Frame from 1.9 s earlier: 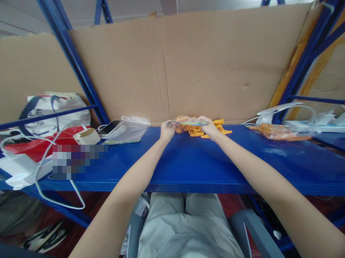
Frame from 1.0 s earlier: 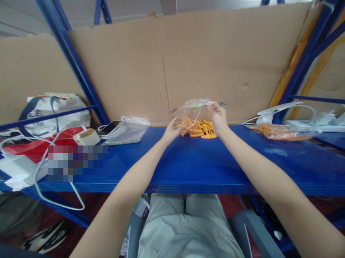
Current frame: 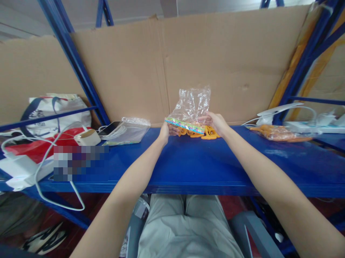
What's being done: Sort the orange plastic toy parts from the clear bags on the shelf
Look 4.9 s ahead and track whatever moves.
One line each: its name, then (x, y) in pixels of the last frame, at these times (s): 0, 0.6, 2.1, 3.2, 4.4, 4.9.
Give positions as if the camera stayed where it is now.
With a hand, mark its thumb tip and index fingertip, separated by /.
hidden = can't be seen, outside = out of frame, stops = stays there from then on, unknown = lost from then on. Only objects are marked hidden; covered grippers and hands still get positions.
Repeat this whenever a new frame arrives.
clear plastic bag with colorful header: (190, 111) (190, 125) (191, 128) (188, 135) (189, 136) (188, 132)
left hand: (167, 115)/(178, 123) (182, 121)/(178, 125) (174, 117)/(172, 124) (179, 119)/(177, 124) (178, 122)/(174, 125) (169, 121)/(169, 123)
right hand: (203, 108)/(200, 118) (198, 117)/(205, 119) unknown

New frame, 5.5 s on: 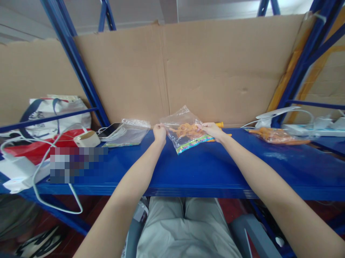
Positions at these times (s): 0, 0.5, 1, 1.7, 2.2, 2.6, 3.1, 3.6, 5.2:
clear plastic bag with colorful header: (187, 130) (180, 127) (180, 127) (182, 137) (183, 140) (193, 120) (196, 113) (194, 117) hidden
left hand: (161, 124)/(164, 125) (157, 126)/(160, 123) (157, 126)/(159, 123) (163, 124)/(164, 124) (163, 124)/(164, 124) (172, 123)/(170, 122) (184, 140)/(195, 126) (180, 136)/(194, 126) unknown
right hand: (194, 126)/(200, 129) (201, 115)/(193, 126) (184, 142)/(185, 141) (200, 125)/(196, 130) (195, 136)/(200, 137) (201, 121)/(205, 126) (204, 118)/(206, 122) (203, 117)/(205, 122) (192, 144)/(190, 145)

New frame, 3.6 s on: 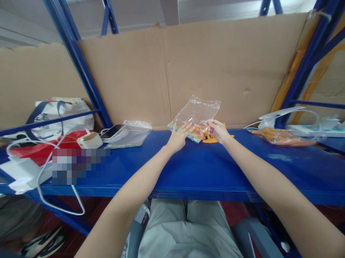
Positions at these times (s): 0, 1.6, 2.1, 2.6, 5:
clear plastic bag with colorful header: (195, 118) hidden (132, 132) stops
clear plastic bag with colorful header: (282, 138) (282, 138) (282, 138) (282, 138) (258, 135)
right hand: (204, 118)/(207, 123) (193, 145)/(192, 146) (194, 146)/(192, 146) (218, 124)/(216, 128) (236, 136)/(240, 128)

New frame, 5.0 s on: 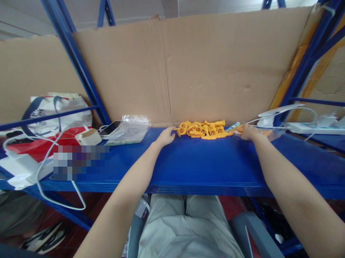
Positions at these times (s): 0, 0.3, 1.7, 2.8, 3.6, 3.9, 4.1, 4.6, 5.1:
clear plastic bag with colorful header: (257, 132) (255, 132) (220, 113) (202, 114) (198, 113) (199, 112) (201, 114) stops
left hand: (173, 134)/(176, 127) (174, 134)/(177, 128) (178, 135)/(183, 131) (193, 109)/(193, 110) (188, 105)/(188, 107) (188, 103)/(188, 102) (191, 108)/(189, 104) (187, 111)/(188, 112) (188, 109)/(187, 109)
right hand: (235, 133)/(239, 126) (236, 133)/(241, 126) (220, 115)/(218, 112) (198, 116)/(200, 114) (206, 105)/(209, 108) (208, 100)/(208, 103) (211, 102)/(210, 105) (207, 108)/(208, 109) (205, 110)/(205, 111)

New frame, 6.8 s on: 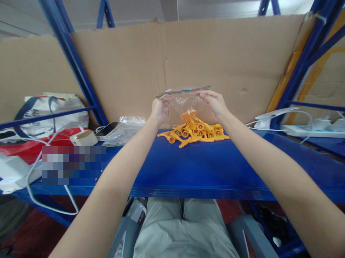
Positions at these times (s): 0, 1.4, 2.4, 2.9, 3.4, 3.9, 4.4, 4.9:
clear plastic bag with colorful header: (185, 102) (182, 133) (178, 133) (178, 135) (179, 136) (180, 138) (182, 137) (186, 136)
left hand: (167, 92)/(168, 89) (173, 121)/(168, 127) (163, 125)/(163, 130) (164, 124)/(164, 130) (164, 124)/(165, 130) (168, 125)/(169, 132) (169, 125)/(169, 132) (171, 129)/(170, 127)
right hand: (198, 91)/(194, 93) (194, 126)/(195, 129) (191, 134)/(196, 135) (191, 133)/(194, 134) (196, 133)/(198, 132) (191, 128)/(199, 133) (196, 122)/(203, 129) (202, 118)/(199, 127)

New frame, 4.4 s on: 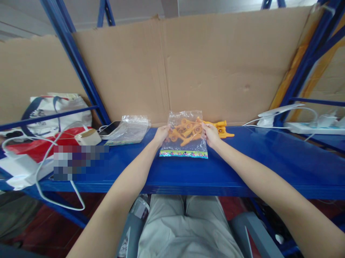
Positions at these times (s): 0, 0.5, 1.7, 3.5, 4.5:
clear plastic bag with colorful header: (184, 135) (188, 134) (181, 105) (127, 127) (127, 130)
left hand: (171, 124)/(171, 130) (173, 128)/(172, 125) (164, 122)/(174, 119) (149, 129)/(149, 131) (184, 125)/(185, 127)
right hand: (198, 120)/(205, 127) (204, 116)/(201, 125) (213, 118)/(215, 118) (186, 141)/(187, 141) (186, 138)/(185, 139)

